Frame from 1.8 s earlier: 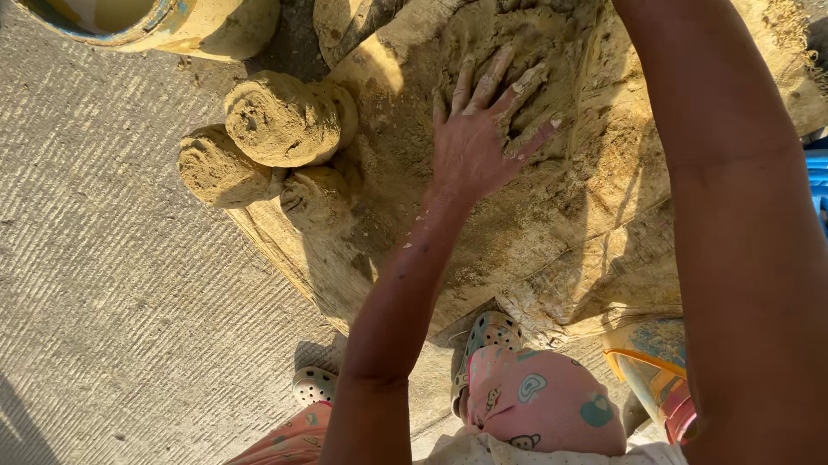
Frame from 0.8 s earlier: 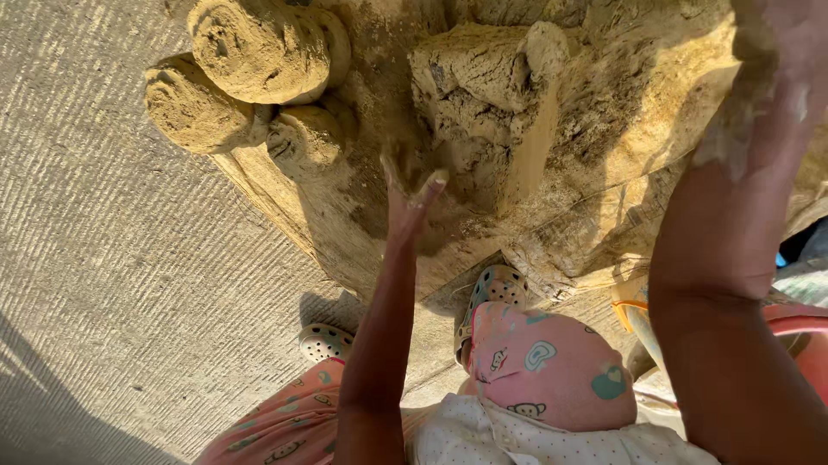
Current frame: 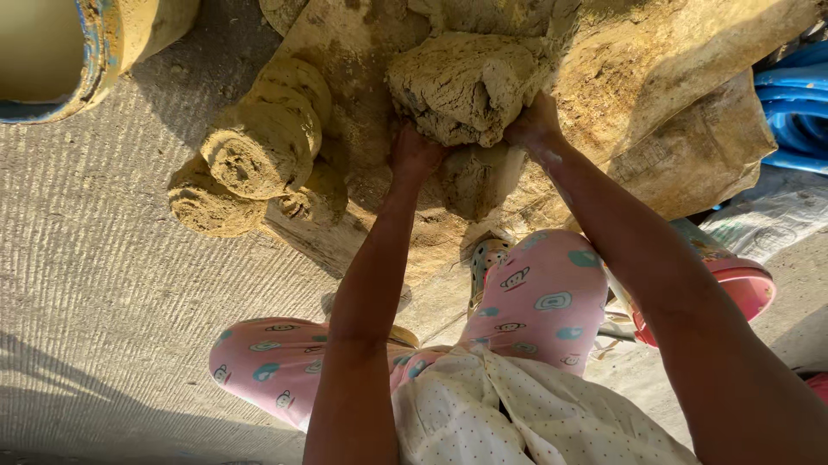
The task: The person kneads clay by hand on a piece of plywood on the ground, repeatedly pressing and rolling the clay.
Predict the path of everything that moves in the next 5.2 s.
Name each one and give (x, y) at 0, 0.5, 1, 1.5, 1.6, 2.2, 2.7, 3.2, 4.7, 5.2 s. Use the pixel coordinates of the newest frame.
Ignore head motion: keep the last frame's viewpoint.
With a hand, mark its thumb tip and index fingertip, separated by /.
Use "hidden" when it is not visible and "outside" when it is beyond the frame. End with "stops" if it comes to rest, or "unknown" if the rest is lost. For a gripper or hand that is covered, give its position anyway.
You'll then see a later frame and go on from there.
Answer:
large lump of wet clay: (466, 90) (473, 71) (489, 94) (509, 231) (501, 238) (476, 119) (516, 281) (481, 212) (460, 135) (475, 221)
left hand: (459, 149)/(417, 125) (439, 120)/(420, 104) (462, 82)/(429, 86) (494, 265)/(450, 206) (481, 264)/(452, 216) (462, 151)/(427, 123) (482, 315)/(440, 298) (468, 262)/(435, 183) (436, 145)/(413, 99) (459, 267)/(479, 221)
right hand: (491, 147)/(523, 67) (495, 113)/(534, 38) (513, 105)/(548, 30) (517, 272)/(549, 198) (507, 275)/(544, 205) (517, 159)/(541, 110) (516, 305)/(544, 279) (495, 266)/(514, 182) unknown

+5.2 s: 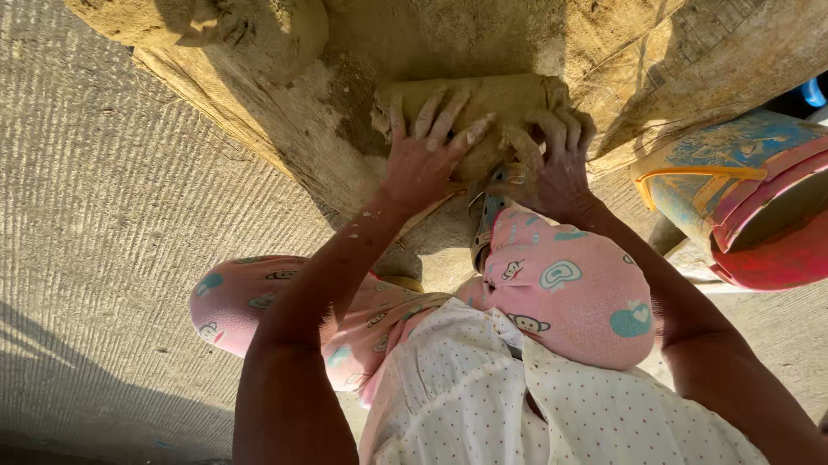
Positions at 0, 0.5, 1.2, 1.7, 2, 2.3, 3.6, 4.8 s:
large lump of wet clay: (476, 119) (476, 38) (437, 89) (446, 124) (433, 135) (422, 98) (470, 44) (448, 107)
left hand: (459, 180)/(480, 114) (434, 22)/outside (417, 98)/(404, 56) (466, 158)/(446, 120) (410, 158)/(390, 112) (396, 104)/(374, 102) (452, 56)/(421, 9) (468, 115)/(410, 37)
right hand: (487, 185)/(504, 125) (520, 9)/outside (469, 60)/(464, 34) (506, 157)/(498, 48) (465, 112)/(451, 91) (459, 55)/(465, 39) (518, 25)/outside (487, 47)/outside

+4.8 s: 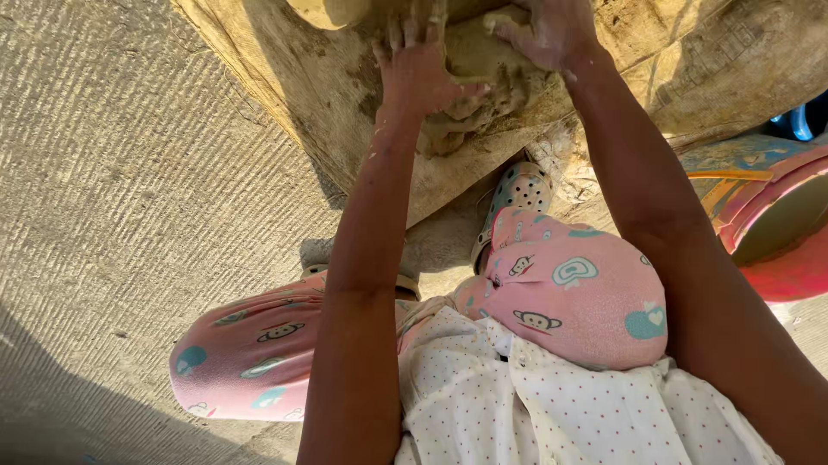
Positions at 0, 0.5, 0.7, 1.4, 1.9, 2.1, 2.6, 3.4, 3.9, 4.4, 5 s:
large lump of wet clay: (476, 65) (473, 76) (466, 56) (458, 72) (457, 75) (471, 67) (445, 66) stops
left hand: (478, 101)/(433, 26) (441, 108)/(420, 53) (438, 51)/(399, 2) (427, 42)/(423, 13) (434, 53)/(427, 42) (452, 51)/(438, 24) (492, 63)/(451, 1) outside (432, 8)/outside (417, 9)/outside (442, 14)/outside
right hand: (501, 40)/(510, 2) (499, 86)/(525, 18) unknown

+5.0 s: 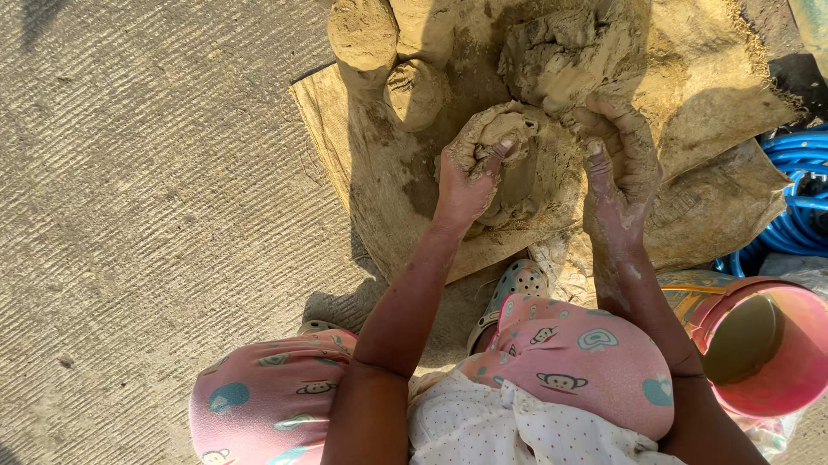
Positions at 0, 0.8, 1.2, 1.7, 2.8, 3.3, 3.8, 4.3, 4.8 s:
small handful of wet clay: (502, 134) (500, 144) (497, 125) (484, 142) (495, 117) (495, 134) (527, 133) (499, 145) hidden
left hand: (509, 148)/(498, 121) (513, 158)/(491, 129) (496, 155)/(487, 135) (493, 139)/(484, 127) (513, 155)/(491, 120) (507, 158)/(476, 128) (523, 177)/(500, 137) (499, 163)/(476, 142) (263, 68)/(225, 58)
right hand: (593, 151)/(604, 107) (585, 157)/(600, 110) (584, 146)/(596, 114) (591, 145)/(597, 112) (594, 145)/(597, 118) (590, 146)/(595, 117) (585, 146)/(593, 111) (580, 144)/(588, 113) (558, 171)/(564, 161)

